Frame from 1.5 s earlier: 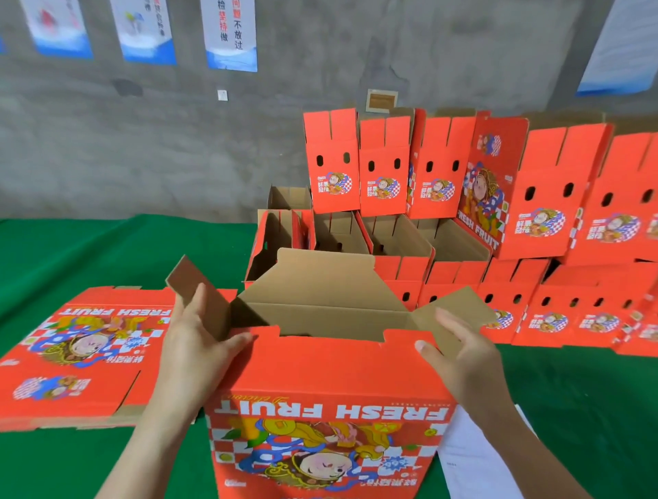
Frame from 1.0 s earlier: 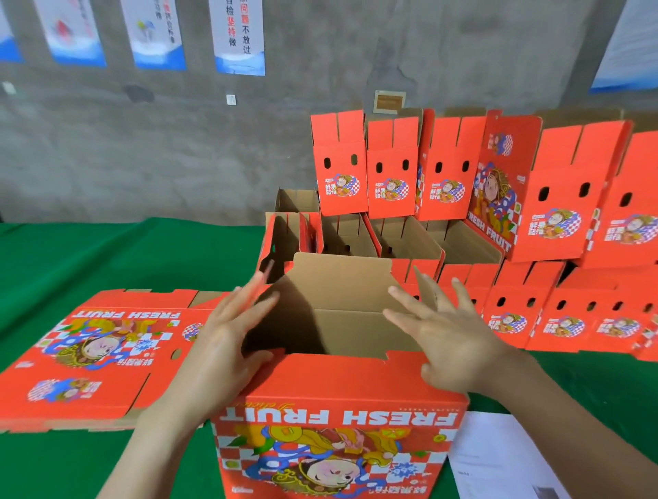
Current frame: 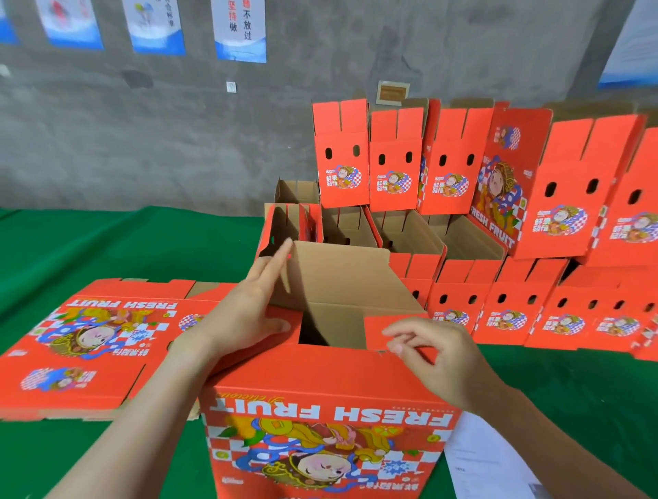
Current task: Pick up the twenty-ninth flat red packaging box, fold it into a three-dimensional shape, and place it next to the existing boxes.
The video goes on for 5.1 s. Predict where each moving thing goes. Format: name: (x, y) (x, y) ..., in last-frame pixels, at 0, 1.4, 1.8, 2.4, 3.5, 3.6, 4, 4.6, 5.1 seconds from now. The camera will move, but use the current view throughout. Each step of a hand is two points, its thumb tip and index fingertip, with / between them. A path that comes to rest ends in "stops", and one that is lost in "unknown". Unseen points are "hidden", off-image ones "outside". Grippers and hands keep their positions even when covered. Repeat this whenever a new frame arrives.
red Fresh Fruit box: (329, 391) (330, 407) (328, 411) (343, 316) (443, 177) (465, 180) (503, 175) (491, 178) (495, 177)
left hand: (286, 323)/(294, 240) (298, 337)/(302, 294) (220, 342)/(223, 364) (210, 297)/(223, 303) (359, 219)/(360, 184) (388, 215)/(390, 187) (454, 217)/(474, 200) (459, 186)/(460, 163) (446, 182)/(456, 169)
right hand: (395, 340)/(381, 335) (378, 336)/(381, 304) (435, 375)/(429, 403) (458, 359)/(445, 304) (438, 231)/(486, 201) (446, 224)/(496, 197) (462, 210)/(508, 187) (460, 223)/(485, 177) (460, 219)/(474, 172)

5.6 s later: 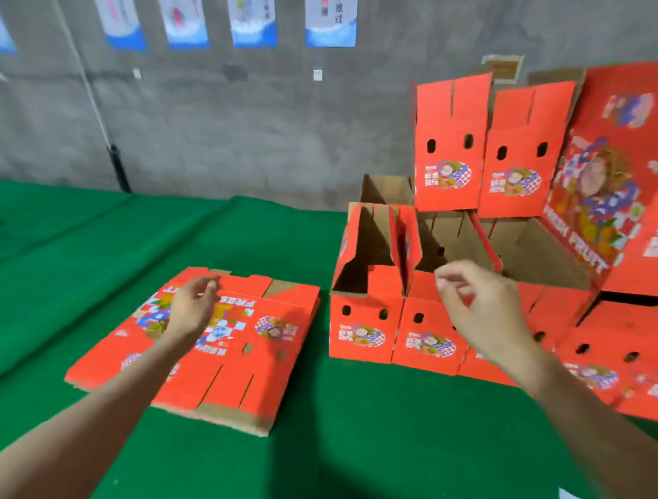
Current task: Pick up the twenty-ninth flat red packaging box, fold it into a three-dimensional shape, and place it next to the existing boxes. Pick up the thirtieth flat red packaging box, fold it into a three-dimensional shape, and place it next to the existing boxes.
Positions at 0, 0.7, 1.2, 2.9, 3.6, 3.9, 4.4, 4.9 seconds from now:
red Fresh Fruit box: (206, 345) (192, 352) (211, 399) outside outside outside outside outside
left hand: (213, 287)/(219, 285) (218, 382)/(224, 364) (149, 349)/(126, 344) (270, 374)/(297, 405) (292, 392)/(322, 413) (286, 372)/(296, 336) (312, 413)/(320, 326) (346, 441)/(368, 385)
right hand: (442, 285)/(435, 279) (294, 373)/(297, 360) (304, 340)/(298, 353) (596, 472)/(610, 445) outside outside outside/(637, 428) (577, 493)/(521, 371)

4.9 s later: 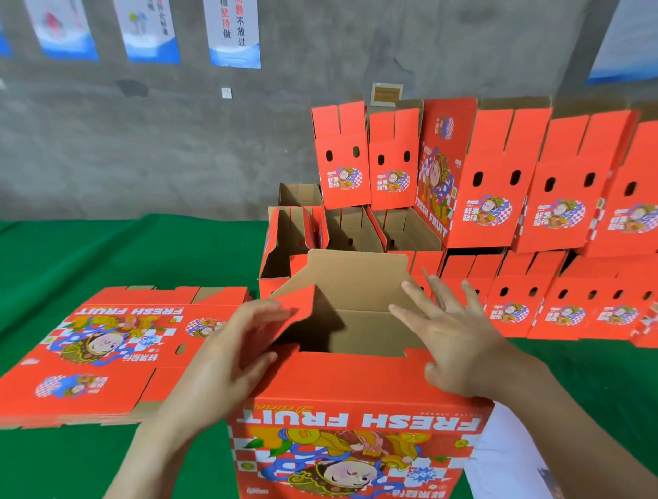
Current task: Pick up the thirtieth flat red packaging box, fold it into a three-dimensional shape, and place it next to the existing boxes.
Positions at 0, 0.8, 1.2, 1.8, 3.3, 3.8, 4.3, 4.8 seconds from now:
red Fresh Fruit box: (358, 396) (344, 396) (346, 393) (346, 403) (348, 413) (344, 359) (339, 307) (346, 216)
left hand: (278, 357)/(288, 310) (295, 328)/(305, 281) (290, 333)/(297, 302) (310, 339)/(307, 300) (301, 333)/(297, 288) unknown
right hand: (421, 353)/(387, 292) (415, 345)/(408, 348) (416, 340)/(423, 310) (407, 336)/(402, 312) (406, 335)/(398, 302) unknown

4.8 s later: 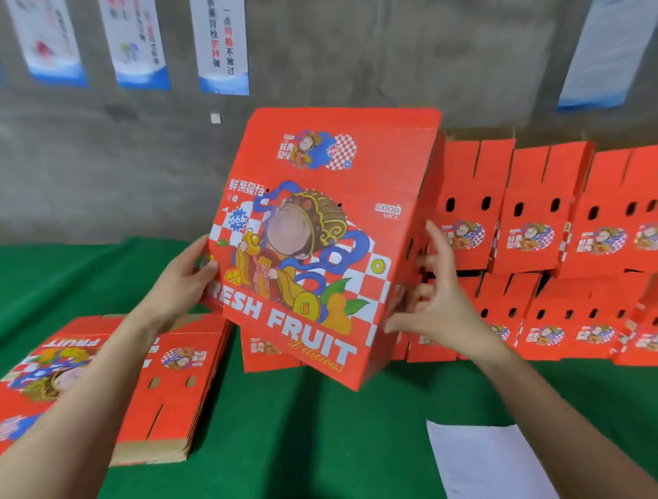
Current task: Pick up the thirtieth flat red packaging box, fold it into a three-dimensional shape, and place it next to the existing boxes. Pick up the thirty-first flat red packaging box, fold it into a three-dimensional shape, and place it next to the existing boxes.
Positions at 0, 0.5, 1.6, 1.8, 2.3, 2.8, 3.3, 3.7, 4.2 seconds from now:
red Fresh Fruit box: (324, 242) (384, 211) (412, 207) (417, 201) (395, 207) stops
red Fresh Fruit box: (108, 386) (108, 386) (108, 386) (108, 386) (108, 386) (41, 377) (53, 404) (141, 367) (248, 381)
left hand: (216, 255)/(233, 236) (342, 223)/(343, 191) (351, 237)/(359, 209) (319, 237)/(321, 214) (39, 349)/(27, 341) (93, 411)/(93, 395) (50, 404)/(42, 400) (30, 346)/(31, 358) (142, 333)/(143, 318)
right hand: (381, 335)/(426, 221) (385, 234)/(402, 168) (370, 230)/(378, 193) (341, 225)/(351, 196) (170, 334)/(165, 317) (199, 390)/(212, 368) (199, 356)/(201, 364) (273, 340)/(270, 346) (355, 327)/(361, 302)

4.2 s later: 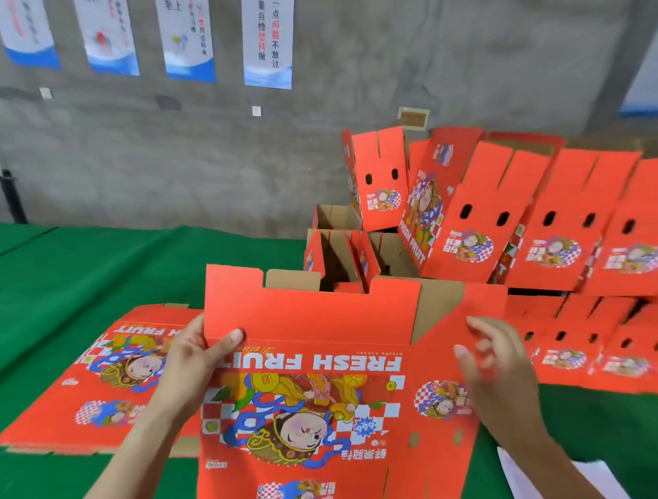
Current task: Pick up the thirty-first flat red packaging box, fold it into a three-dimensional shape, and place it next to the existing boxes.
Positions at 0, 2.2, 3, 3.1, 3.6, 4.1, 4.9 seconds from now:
red Fresh Fruit box: (344, 396) (409, 384) (425, 397) (423, 398) (421, 399) stops
left hand: (239, 336)/(239, 319) (295, 333)/(313, 339) (284, 338)/(294, 362) (297, 338)/(300, 338) (317, 361)/(334, 310) (347, 325)/(368, 282) (344, 323)/(372, 308)
right hand: (459, 348)/(466, 321) (520, 347)/(523, 375) (495, 353)/(498, 378) (492, 359)/(498, 377) (478, 370)/(453, 326) (475, 371)/(467, 359) (484, 319)/(476, 301)

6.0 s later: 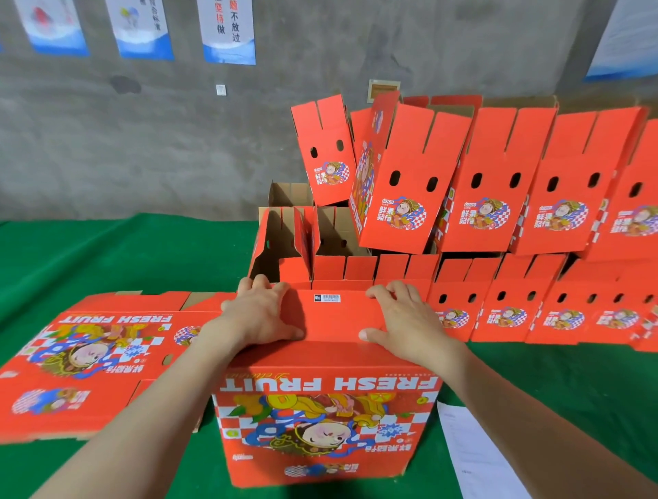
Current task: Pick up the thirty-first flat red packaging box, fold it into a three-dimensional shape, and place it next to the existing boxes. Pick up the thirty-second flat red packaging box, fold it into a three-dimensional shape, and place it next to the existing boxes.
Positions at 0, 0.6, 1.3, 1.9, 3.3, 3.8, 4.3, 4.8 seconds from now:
red Fresh Fruit box: (325, 386) (325, 377) (329, 352) (296, 234) (347, 191) (353, 188) (346, 189) (346, 189)
red Fresh Fruit box: (98, 362) (98, 362) (98, 362) (98, 362) (98, 362) (98, 362) (98, 362) (106, 377)
left hand: (304, 332)/(292, 283) (220, 340)/(236, 373) (203, 417)/(233, 368) (221, 254)/(199, 197) (297, 220)/(299, 186) (281, 222)/(289, 193) (65, 370)/(70, 372) (105, 390)/(112, 394)
right hand: (357, 328)/(365, 288) (421, 325)/(403, 360) (463, 444)/(440, 325) (335, 321)/(358, 295) (331, 227)/(316, 187) (296, 219)/(293, 184) (209, 368)/(200, 355) (216, 370)/(229, 357)

